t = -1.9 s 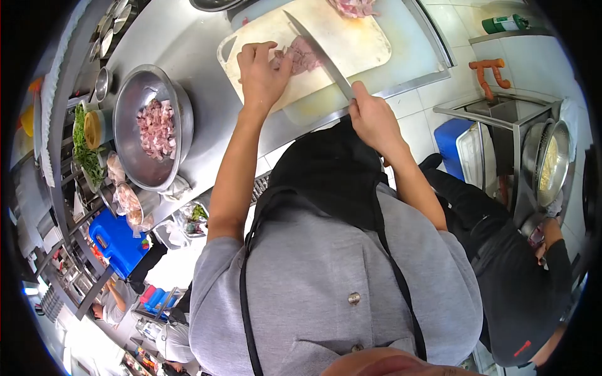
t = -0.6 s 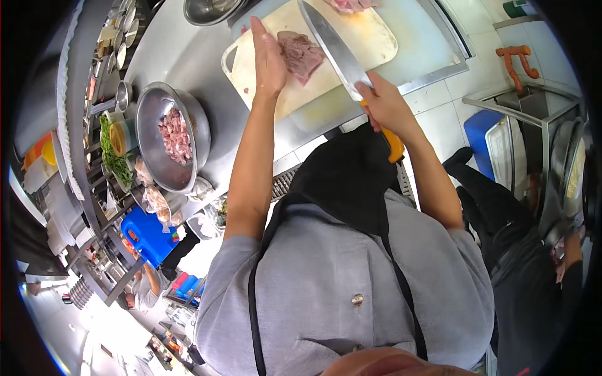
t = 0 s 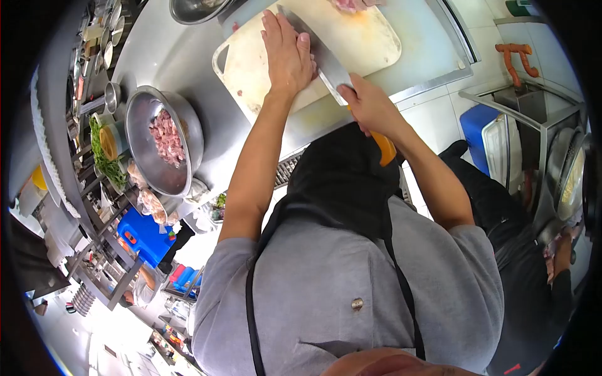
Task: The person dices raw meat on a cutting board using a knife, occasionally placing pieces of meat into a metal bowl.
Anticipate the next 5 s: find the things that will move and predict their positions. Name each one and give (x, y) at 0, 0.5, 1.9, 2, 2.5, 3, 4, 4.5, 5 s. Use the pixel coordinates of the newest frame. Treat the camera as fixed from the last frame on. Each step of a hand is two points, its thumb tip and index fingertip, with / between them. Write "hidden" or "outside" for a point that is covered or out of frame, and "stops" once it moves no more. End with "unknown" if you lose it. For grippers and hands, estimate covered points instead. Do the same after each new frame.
chef's knife with orange handle: (335, 79) (333, 85) (330, 101) (317, 89) (319, 102) (317, 109) (280, 89) (301, 119) (326, 99)
thick piece of raw meat: (309, 58) (308, 60) (308, 71) (304, 67) (301, 72) (290, 74) (261, 76) (256, 83) (252, 89)
dark pink slice of raw meat: hidden hidden hidden hidden hidden hidden hidden (277, 61) (289, 51)
left hand: (309, 37)/(281, 16) (306, 38)/(278, 17) (307, 46)/(283, 18) (307, 45)/(285, 16) (303, 49)/(285, 18) (302, 45)/(289, 14) (251, 88)/(241, 83) (244, 86)/(237, 82) (244, 88)/(238, 85)
right hand: (341, 90)/(348, 94) (339, 95)/(347, 103) (333, 105)/(336, 110) (323, 96)/(328, 100) (322, 109)/(328, 113) (328, 127)/(336, 131) (294, 106)/(299, 96) (312, 138)/(317, 127) (347, 120)/(352, 113)

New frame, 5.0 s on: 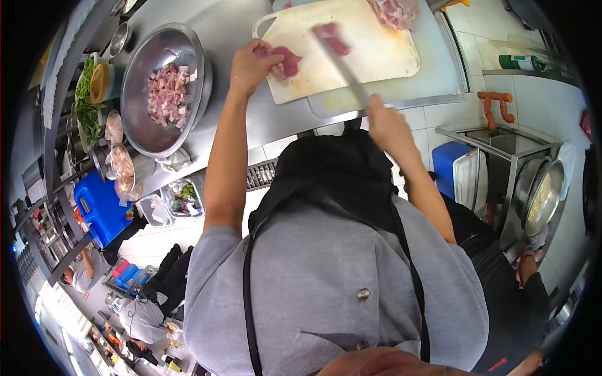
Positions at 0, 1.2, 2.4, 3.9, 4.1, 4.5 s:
chef's knife with orange handle: (356, 86) (359, 79) (354, 63) (335, 68) (328, 59) (329, 60)
thick piece of raw meat: (284, 62) (320, 68) (328, 51) stops
dark pink slice of raw meat: (334, 39) (367, 25) stops
left hand: (283, 56)/(276, 51) (318, 63)/(308, 51) (324, 53)/(321, 51) (314, 59)/(313, 52) (314, 58)/(313, 51) (318, 61)/(316, 55)
right hand: (370, 108)/(373, 105) (370, 105)/(376, 102) (377, 78)/(378, 74) (360, 92)/(360, 86) (353, 79)/(353, 73) (350, 75)/(349, 68)

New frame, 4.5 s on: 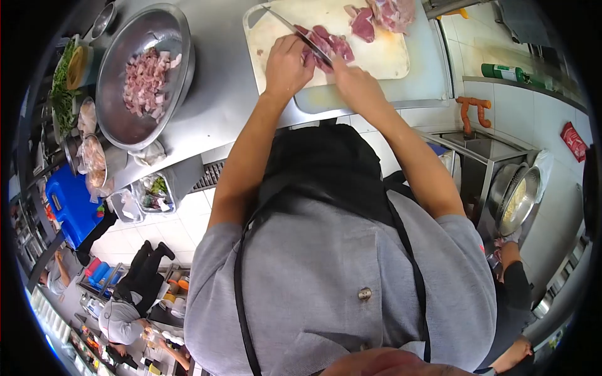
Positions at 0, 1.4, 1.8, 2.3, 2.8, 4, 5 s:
chef's knife with orange handle: (321, 55) (357, 73) (342, 49) (353, 75) (344, 68) (346, 70) (340, 67)
thick piece of raw meat: (323, 47) (340, 41) (337, 42) (334, 41) (331, 49) (324, 45) (323, 51)
left hand: (309, 55)/(308, 49) (338, 42)/(337, 36) (332, 42)/(330, 35) (327, 39)/(328, 34) (324, 47)/(323, 39) (317, 45)/(316, 38) (315, 45)/(314, 40)
right hand: (341, 73)/(341, 65) (369, 106)/(373, 100) (355, 75)/(356, 72) (371, 109)/(371, 102) (357, 93)/(358, 86) (365, 99)/(366, 92) (359, 93)/(362, 89)

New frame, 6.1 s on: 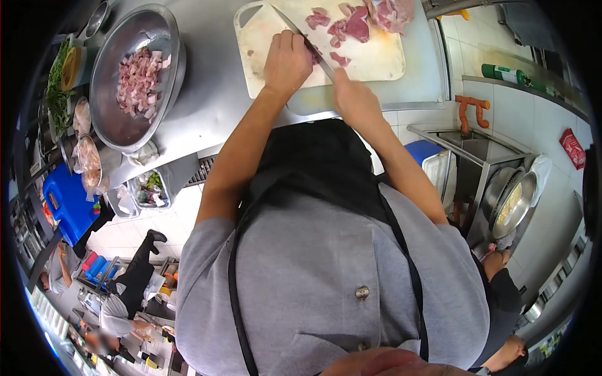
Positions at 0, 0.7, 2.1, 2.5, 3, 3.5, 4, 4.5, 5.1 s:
chef's knife with orange handle: (323, 62) (350, 73) (337, 72) (297, 55) (324, 80) (294, 62) (311, 89) (320, 85) (282, 69)
thick piece of raw meat: (313, 56) (308, 55) (297, 58) (295, 61) (291, 61) (288, 68) (282, 69) (279, 76) (281, 78)
small pile of diced meat: (337, 31) (332, 29) (319, 34) stops
left hand: (304, 49)/(302, 42) (301, 50)/(298, 45) (289, 52)/(288, 48) (292, 58)/(290, 52) (281, 59)/(279, 54) (287, 68)/(285, 62) (278, 73)/(278, 67) (280, 75)/(277, 69) (277, 78)/(279, 73)
right hand: (339, 87)/(340, 80) (362, 104)/(370, 102) (356, 105)/(361, 102) (317, 79)/(319, 73) (344, 109)/(350, 105) (314, 88)/(316, 78) (337, 113)/(338, 108) (343, 109)/(344, 103) (307, 88)/(311, 81)

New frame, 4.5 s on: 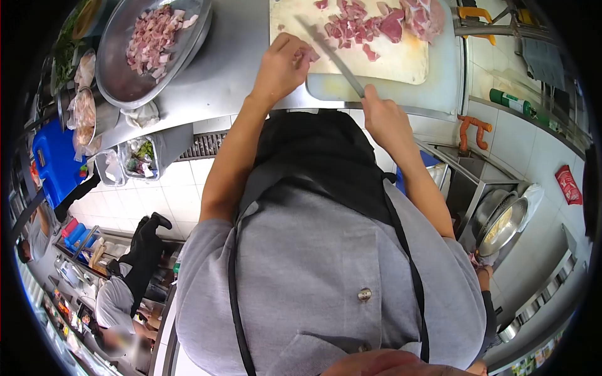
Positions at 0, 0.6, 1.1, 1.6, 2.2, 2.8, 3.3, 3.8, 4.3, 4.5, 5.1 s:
chef's knife with orange handle: (347, 73) (312, 50) (378, 50) (369, 47) (366, 46) (346, 32) (389, 72) (341, 34) (342, 39) (350, 48) (371, 52)
dark pink slice of raw meat: (392, 25) (392, 25) (394, 26) outside (335, 27) (340, 30) (336, 28) (336, 24) (339, 26) (340, 28) (335, 31)
small pile of diced meat: (352, 26) (352, 26) (364, 37) (377, 26) (384, 26) stops
left hand: (309, 55)/(308, 49) (306, 57)/(309, 53) (401, 16)/(398, 7) outside (336, 30)/(329, 22) (332, 32)/(331, 23) (330, 38)/(326, 30) (324, 29)/(324, 22) (324, 28)/(325, 24) (326, 29)/(326, 26) (326, 29)/(333, 20)
right hand: (366, 101)/(367, 96) (334, 73)/(338, 67) (389, 82)/(389, 71) (373, 75)/(373, 69) (382, 73)/(385, 68) (367, 57)/(368, 51) (405, 103)/(411, 99) (365, 62)/(364, 57) (363, 66)/(363, 60) (369, 75)/(367, 67) (384, 78)/(390, 74)

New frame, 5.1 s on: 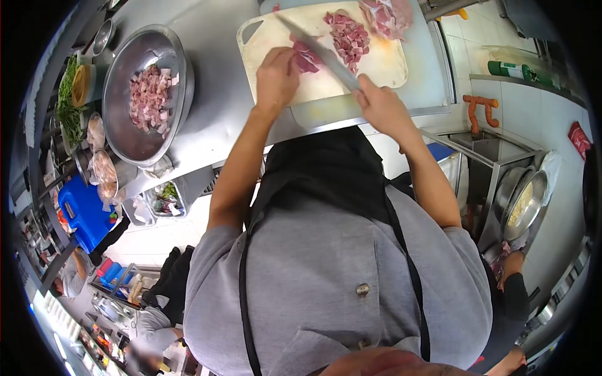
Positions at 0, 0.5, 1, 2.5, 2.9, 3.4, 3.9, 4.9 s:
chef's knife with orange handle: (340, 70) (363, 78) (352, 85) (325, 74) (344, 88) (310, 62) (343, 82) (333, 90)
dark pink slice of raw meat: (306, 56) (316, 58) (306, 63) (313, 62) (307, 66) (305, 67) (306, 70) (303, 72)
left hand: (294, 60)/(297, 50) (317, 73)/(311, 60) (299, 80)/(299, 53) (312, 66)/(311, 59) (310, 65)/(308, 58) (306, 67)/(305, 61) (307, 70)/(304, 63) (300, 71)/(300, 67)
right hand: (360, 93)/(365, 87) (372, 106)/(378, 105) (365, 118)/(370, 113) (336, 101)/(341, 93) (360, 119)/(365, 117) (326, 83)/(328, 78) (355, 113)/(361, 110) (351, 115)/(354, 111)

